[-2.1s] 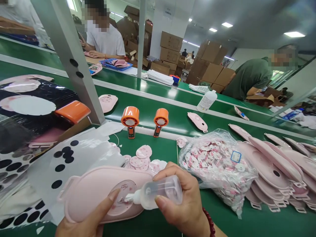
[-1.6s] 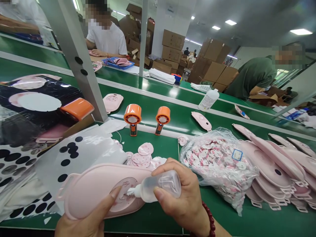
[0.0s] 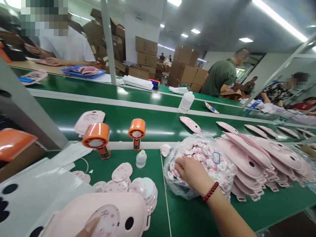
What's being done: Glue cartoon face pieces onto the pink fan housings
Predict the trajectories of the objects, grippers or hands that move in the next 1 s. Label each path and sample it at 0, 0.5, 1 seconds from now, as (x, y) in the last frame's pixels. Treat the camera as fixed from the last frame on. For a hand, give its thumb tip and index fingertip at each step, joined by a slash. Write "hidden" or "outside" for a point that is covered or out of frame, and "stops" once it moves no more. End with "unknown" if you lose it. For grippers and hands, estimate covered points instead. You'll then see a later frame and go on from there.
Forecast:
white cartoon face piece: hidden (137, 220) outside
right hand: (178, 167)/(177, 169) (135, 225)/(134, 210) outside

